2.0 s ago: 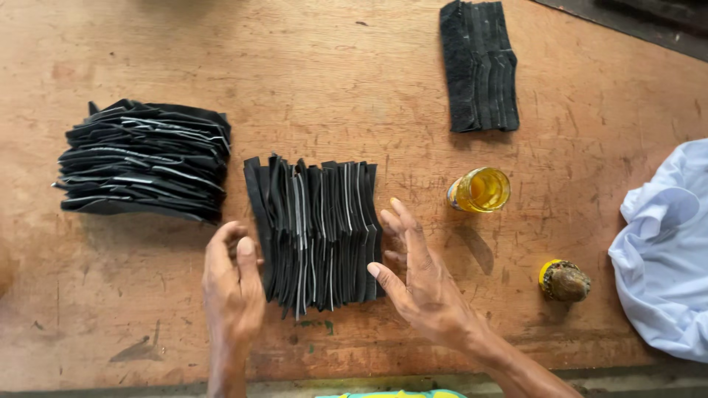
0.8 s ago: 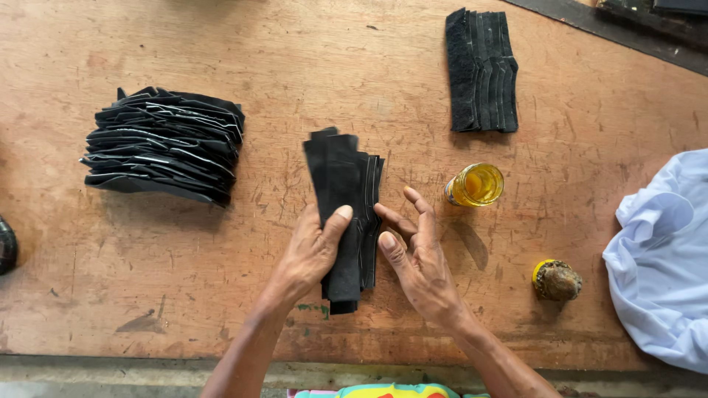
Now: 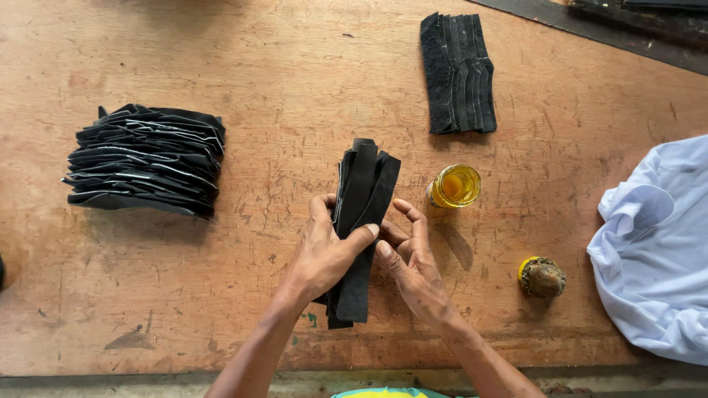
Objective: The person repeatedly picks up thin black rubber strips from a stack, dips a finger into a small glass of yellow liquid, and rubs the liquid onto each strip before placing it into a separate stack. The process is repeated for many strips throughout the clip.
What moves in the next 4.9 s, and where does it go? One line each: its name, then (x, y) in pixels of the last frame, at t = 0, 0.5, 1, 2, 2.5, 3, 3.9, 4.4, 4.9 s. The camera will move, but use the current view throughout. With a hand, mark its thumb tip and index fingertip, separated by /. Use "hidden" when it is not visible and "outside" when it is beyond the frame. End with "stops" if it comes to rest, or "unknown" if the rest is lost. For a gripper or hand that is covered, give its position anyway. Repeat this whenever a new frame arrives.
bunch of black rubber strips: (357, 230) (291, 215) (280, 221) (267, 216) stops
thin black rubber strip: hidden hidden hidden (361, 220) (358, 232) (368, 228) (375, 225) (386, 246) (383, 273)
left hand: (369, 228)/(334, 200) (338, 219)/(266, 160) (344, 220)/(274, 161) (371, 242)/(357, 223) (356, 204)/(331, 151) (370, 241)/(355, 211) (376, 234)/(385, 206) (384, 245)/(399, 190) (376, 272)/(401, 207)
right hand: (383, 246)/(397, 203) (361, 226)/(377, 195) (366, 217)/(388, 179) (390, 262)/(399, 217) (416, 271)/(423, 226) (464, 260)/(474, 204) (472, 238)/(471, 202) (486, 258)/(536, 202) (404, 271)/(436, 185)

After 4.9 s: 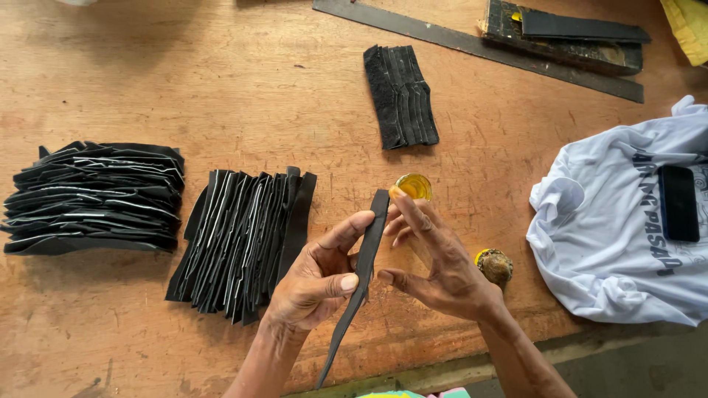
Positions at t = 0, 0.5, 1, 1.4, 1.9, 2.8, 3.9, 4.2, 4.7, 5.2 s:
thin black rubber strip: (362, 279) (355, 277) (349, 265) (351, 262) (351, 271) (352, 239) (346, 207) (349, 201) (342, 188) (335, 185)
left hand: (355, 281)/(370, 219) (346, 277)/(361, 210) (345, 264)/(353, 194) (344, 264)/(353, 195) (345, 273)/(360, 203) (347, 252)/(353, 194) (341, 254)/(343, 193) (341, 258)/(344, 185) (344, 251)/(336, 172) (339, 246)/(331, 171)
right hand: (380, 279)/(399, 194) (373, 286)/(380, 209) (373, 300)/(366, 248) (380, 285)/(370, 264) (387, 215)/(384, 184) (386, 256)/(366, 241) (418, 224)/(427, 196) (371, 305)/(363, 228) (375, 284)/(364, 256) (386, 279)/(356, 270)

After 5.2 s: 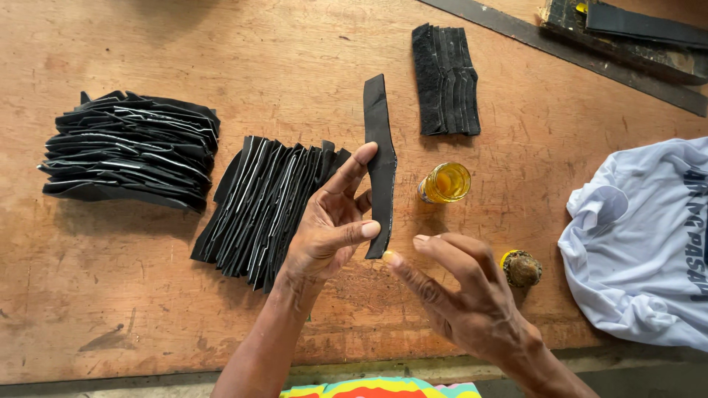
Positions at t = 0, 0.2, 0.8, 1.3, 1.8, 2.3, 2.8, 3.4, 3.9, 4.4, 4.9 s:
thin black rubber strip: (382, 166) (380, 165) (397, 198) (410, 230) (420, 91) (415, 89) (415, 90) (417, 92) (424, 76) stops
left hand: (376, 229)/(372, 151) (376, 228)/(371, 150) (373, 260)/(389, 176) (399, 231)/(411, 207) (412, 87)/(406, 79) (403, 84)/(400, 78) (408, 91)/(400, 80) (411, 106)/(409, 69) (403, 122)/(399, 128) (316, 175)/(348, 161) (336, 198)/(340, 184)
right hand: (416, 269)/(390, 257) (412, 276)/(383, 271) (406, 232)/(407, 200) (425, 221)/(476, 142) (458, 188)/(553, 84) (455, 202)/(526, 100) (447, 162)/(463, 93) (444, 160)/(456, 91) (511, 195)/(580, 117) (452, 247)/(457, 184) (432, 224)/(443, 198)

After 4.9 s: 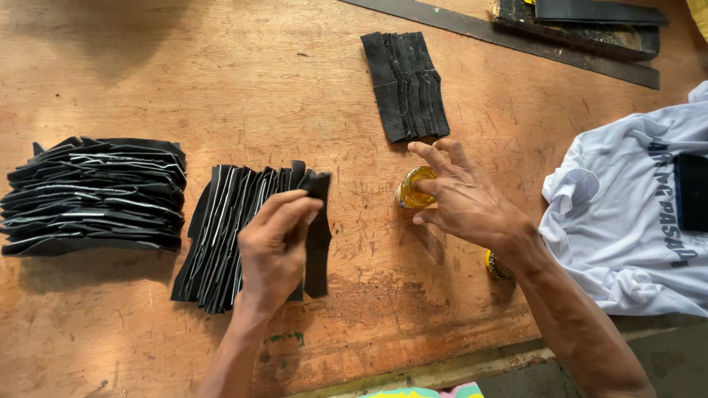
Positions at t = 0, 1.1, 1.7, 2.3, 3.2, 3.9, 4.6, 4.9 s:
thin black rubber strip: (319, 235) (363, 267) (370, 242) (368, 238) (367, 253) (367, 256) (360, 220) (362, 215)
left hand: (314, 215)/(316, 201) (357, 263)/(371, 201) (359, 242)/(367, 172) (361, 235)/(370, 164) (361, 255)/(376, 186) (358, 255)/(377, 183) (354, 220)/(356, 159) (354, 211)/(352, 155)
right hand: (415, 229)/(422, 201) (399, 275)/(404, 181) (391, 277)/(389, 214) (396, 245)/(382, 226) (389, 218)/(391, 190) (389, 232)/(407, 161) (393, 248)/(373, 225) (386, 237)/(366, 228)

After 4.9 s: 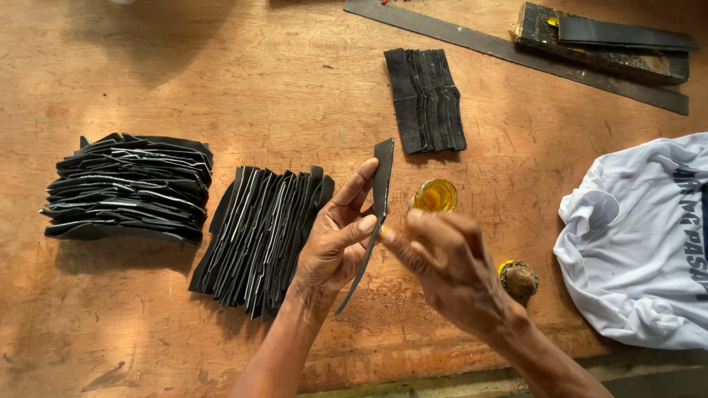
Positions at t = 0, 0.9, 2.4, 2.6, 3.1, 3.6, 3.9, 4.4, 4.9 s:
thin black rubber strip: (378, 224) (375, 212) (378, 172) (379, 171) (381, 178) (387, 188) (388, 188) (377, 174) (403, 228)
left hand: (371, 220)/(372, 165) (369, 236)/(369, 207) (371, 240)/(368, 165) (374, 240)/(369, 165) (371, 247)/(374, 173) (369, 258)/(381, 184) (372, 257)/(383, 182) (365, 241)/(370, 169) (373, 235)/(396, 222)
right hand: (401, 248)/(382, 237) (431, 244)/(429, 212) (401, 272)/(386, 248) (404, 277)/(390, 261) (406, 239)/(392, 209) (424, 209)/(413, 183) (409, 221)/(403, 186) (401, 271)/(377, 259) (423, 227)/(452, 155)

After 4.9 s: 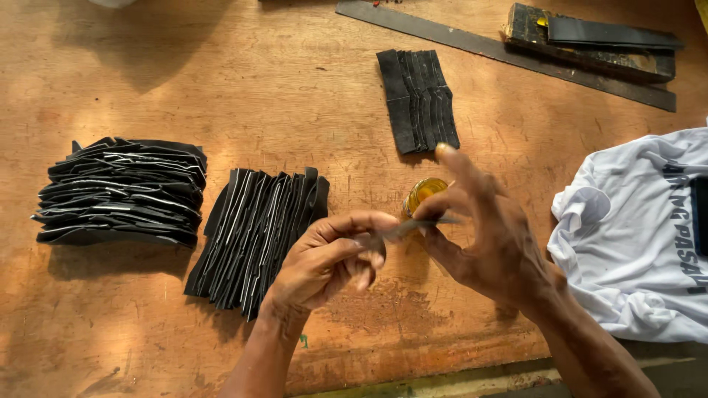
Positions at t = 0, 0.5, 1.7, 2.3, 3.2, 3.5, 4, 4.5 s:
thin black rubber strip: (398, 230) (386, 109) (391, 99) stops
thin black rubber strip: hidden hidden hidden (339, 219) (357, 262) (360, 268) (364, 261) (361, 251)
left hand: (368, 237)/(392, 223) (373, 113)/(371, 92) (323, 210)/(327, 178) (335, 225)/(342, 200) (361, 233)/(366, 198) (361, 240)/(372, 201) (366, 247)/(372, 188) (359, 227)/(365, 179)
right hand: (418, 228)/(446, 156) (434, 221)/(499, 127) (450, 269)/(442, 211) (433, 249)/(431, 215) (403, 282)/(418, 205) (387, 280)/(400, 195) (388, 279)/(394, 198) (387, 278)/(394, 219)

